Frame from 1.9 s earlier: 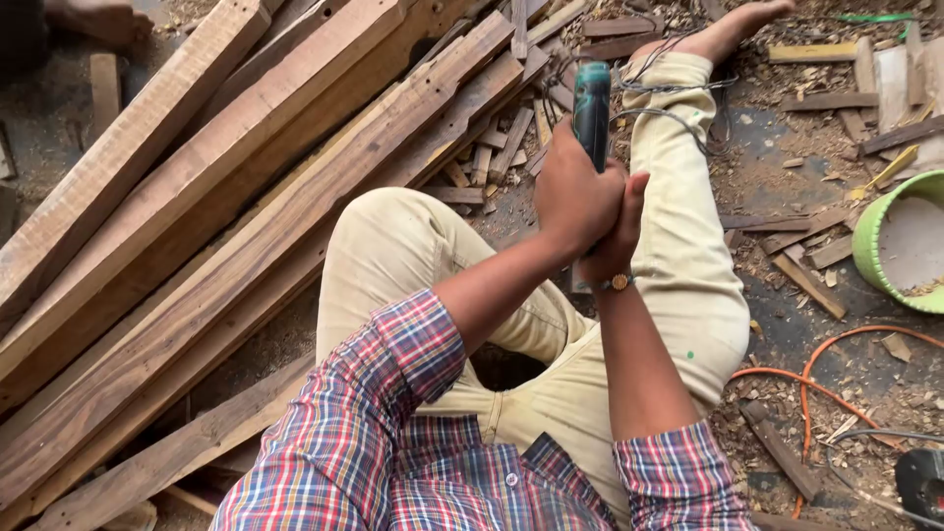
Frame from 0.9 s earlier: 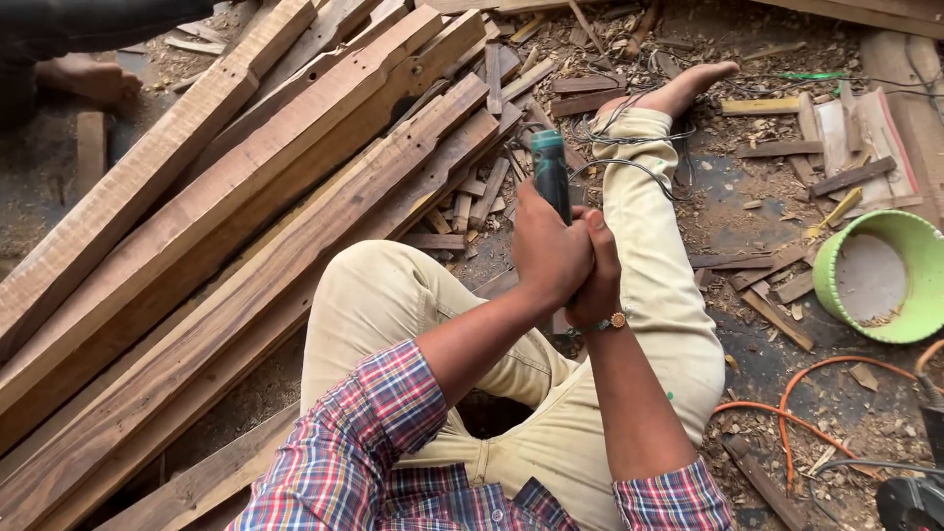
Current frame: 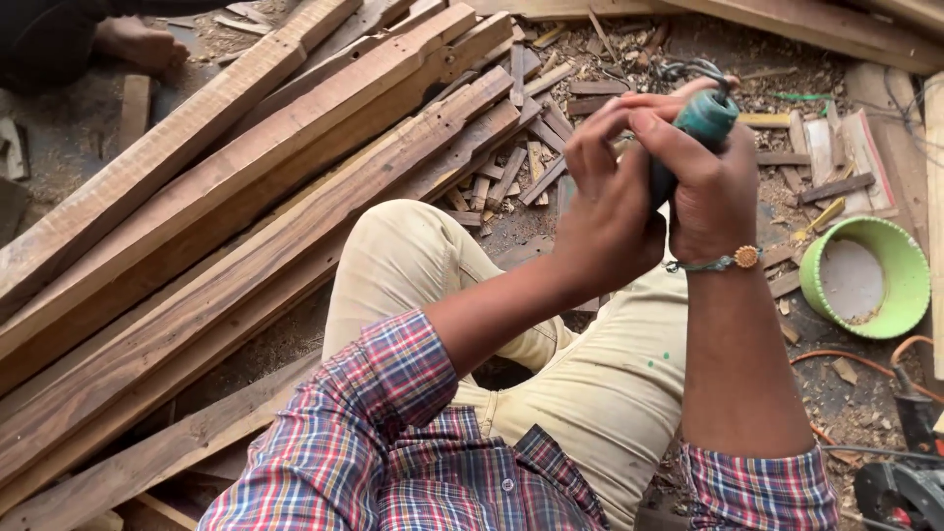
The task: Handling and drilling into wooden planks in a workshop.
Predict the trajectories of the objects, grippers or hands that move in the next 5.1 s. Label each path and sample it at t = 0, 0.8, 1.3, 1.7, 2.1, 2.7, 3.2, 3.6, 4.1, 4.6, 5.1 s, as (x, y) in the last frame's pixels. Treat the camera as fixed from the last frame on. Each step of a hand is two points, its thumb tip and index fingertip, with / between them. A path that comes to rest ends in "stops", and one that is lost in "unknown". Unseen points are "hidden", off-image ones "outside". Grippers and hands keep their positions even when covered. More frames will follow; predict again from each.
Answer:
teal electric drill: (671, 155) hidden hidden hidden outside (921, 229) (829, 228) (841, 218) (851, 216) (896, 327) outside
grey-brown plank with pale edge: (207, 428) (209, 439) (73, 405) (166, 244) (249, 183) (401, 172) stops
reddish-brown plank with pale side: (819, 27) (819, 27) (819, 27) (819, 27) (819, 27) (819, 27) (819, 27) (819, 27) outside outside (686, 43)
left hand: (652, 192)/(660, 119) (311, 392)/(297, 356) (255, 315)/(231, 275) (164, 252)/(122, 217) (193, 280)/(127, 227) (360, 132)/(329, 76) outside outside outside outside/(503, 7) (345, 75)/(339, 83)

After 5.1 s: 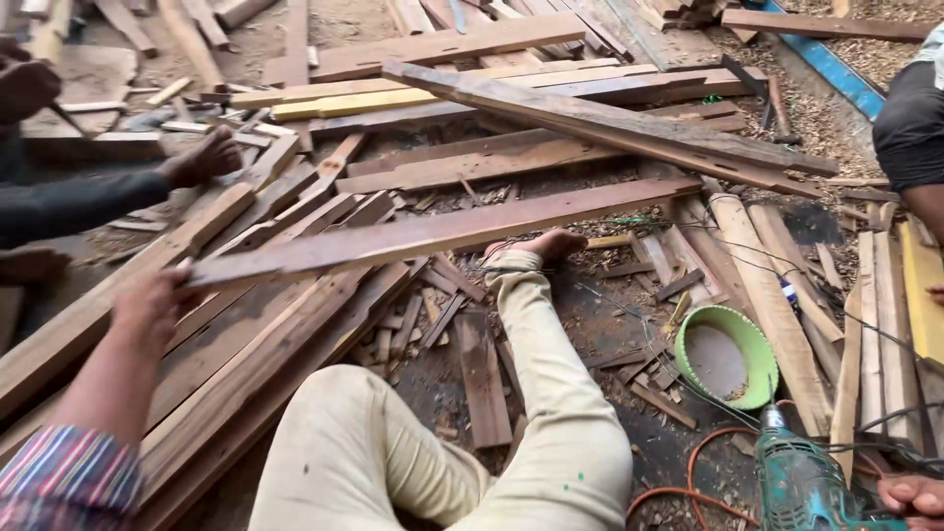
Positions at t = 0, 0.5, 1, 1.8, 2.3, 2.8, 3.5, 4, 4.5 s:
teal electric drill: (808, 490) (761, 448) (751, 426) (744, 460) (777, 415) (741, 396) (713, 376) (723, 392) (705, 395)
reddish-brown plank with pale side: (450, 230) (370, 312) (360, 308) (297, 359) (275, 325) (240, 414) (228, 472) (232, 467) (209, 492)
left hand: (187, 263)/(181, 270) (36, 468)/(49, 467) (350, 329)/(327, 301) (413, 319)/(378, 294) (277, 380)/(225, 352) (252, 455)/(199, 427) (242, 511)/(206, 470) (265, 494)/(220, 465) outside/(190, 482)
right hand: (892, 479)/(899, 475) (861, 453)/(864, 455) (829, 428)/(838, 429) (890, 465)/(896, 463) (852, 411)/(851, 385) (814, 391)/(819, 357) (795, 381)/(789, 388) (794, 388)/(792, 387) (785, 395)/(784, 389)

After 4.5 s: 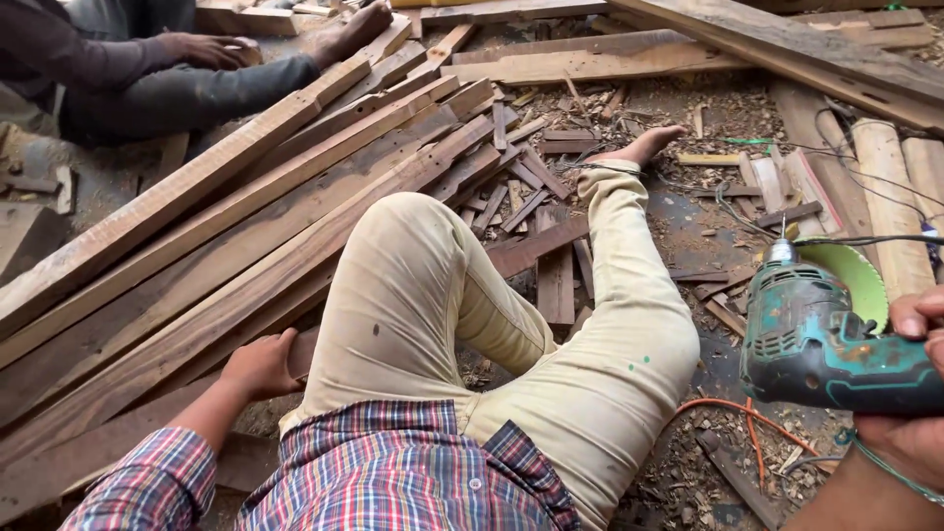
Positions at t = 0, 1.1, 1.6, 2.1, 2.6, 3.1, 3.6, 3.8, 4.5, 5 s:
teal electric drill: (814, 342) hidden (751, 328) (776, 327) (766, 324) (773, 335) (757, 332) (754, 332) (719, 303) (609, 290)
reddish-brown plank with pale side: (302, 354) (300, 390) (241, 427) (322, 367) (311, 350) (309, 358) (253, 422) (246, 427) (269, 447) (182, 380)
left hand: (303, 385)/(290, 342) (318, 412)/(300, 374) (297, 404)/(293, 369) (318, 381)/(322, 364) (317, 369)/(311, 326) (333, 380)/(311, 351) (334, 397)/(331, 364) (335, 415)/(317, 384) (332, 385)/(322, 350) (591, 352)/(582, 265)

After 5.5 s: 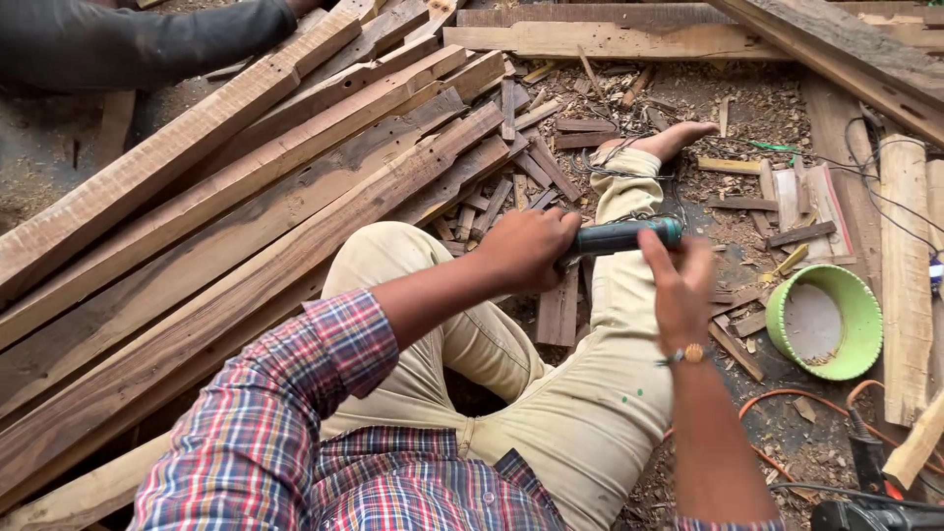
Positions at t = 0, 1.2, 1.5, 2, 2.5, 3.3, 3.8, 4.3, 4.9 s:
teal electric drill: (597, 239) (601, 233) (604, 233) (605, 235) (606, 227) (597, 224) (601, 220) (623, 217) (616, 218)
left hand: (557, 268)/(568, 231) (580, 258)/(587, 227) (578, 258)/(586, 228) (579, 260)/(587, 228) (588, 256)/(588, 227) (591, 257)/(587, 218) (595, 247)/(584, 217) (604, 251)/(597, 216) (600, 245)/(603, 206)
right hand: (654, 233)/(672, 232) (619, 259)/(628, 246) (621, 260)/(627, 246) (617, 264)/(623, 250) (614, 254)/(630, 237) (621, 246)/(628, 233) (618, 203)/(683, 110) outside/(938, 187) (644, 151)/(665, 152)

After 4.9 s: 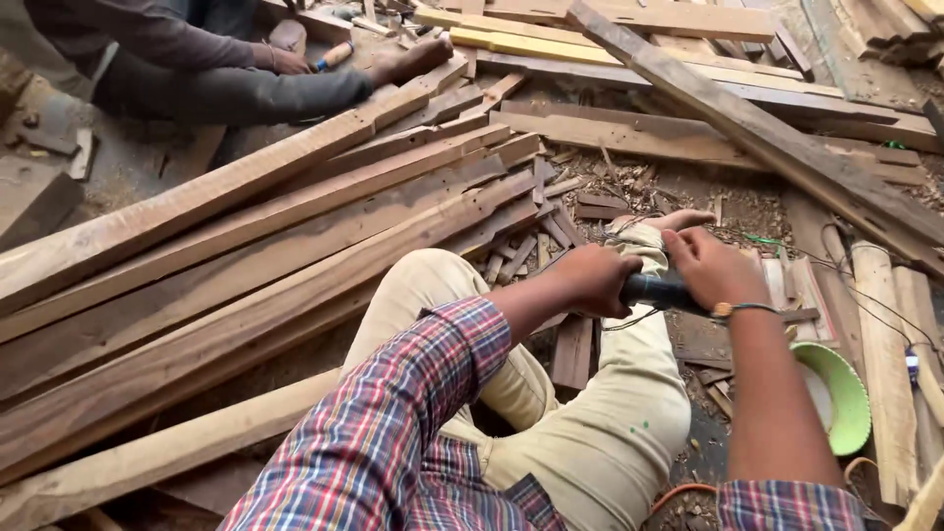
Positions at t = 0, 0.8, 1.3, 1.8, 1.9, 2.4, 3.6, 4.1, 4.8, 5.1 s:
teal electric drill: (639, 289) (616, 304) (609, 305) stops
left hand: (625, 311)/(628, 277) (665, 324)/(669, 310) (667, 332)/(668, 319) (658, 325)/(679, 304) (658, 324)/(677, 305) (668, 328)/(684, 304) (664, 324)/(682, 303) (663, 325)/(678, 304) stops
right hand: (667, 235)/(683, 239) (662, 226)/(672, 235) (678, 212)/(691, 225) (694, 202)/(697, 226) (689, 203)/(695, 230) (675, 204)/(684, 236) (661, 209)/(672, 242) stops

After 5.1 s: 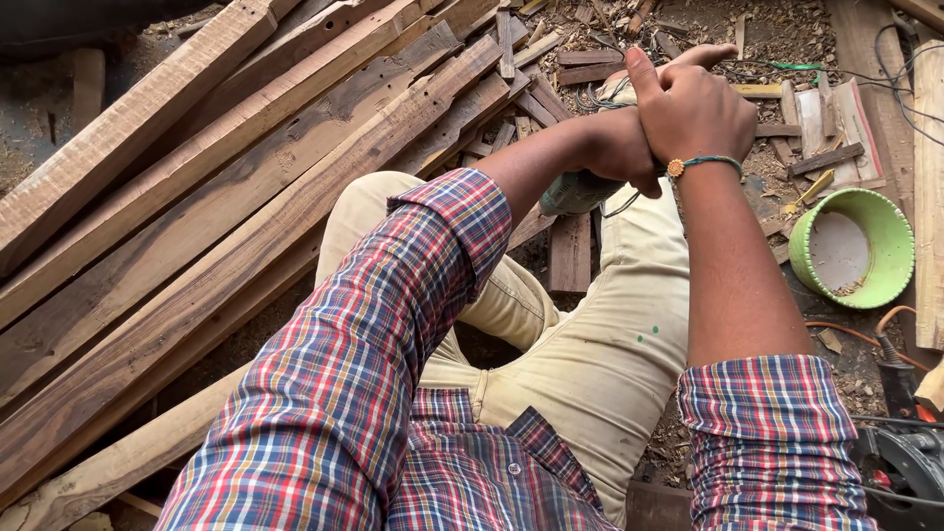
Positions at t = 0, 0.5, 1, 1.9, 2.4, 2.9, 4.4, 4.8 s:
left hand: (652, 197)/(664, 166) (654, 198)/(673, 163) (655, 198)/(667, 168) (658, 194)/(680, 161) stops
right hand: (631, 54)/(654, 98) (628, 66)/(656, 94) (625, 76)/(655, 92) (625, 73)/(656, 88) (626, 78)/(656, 89) (626, 79)/(660, 95) (629, 66)/(658, 87) (629, 69)/(659, 91)

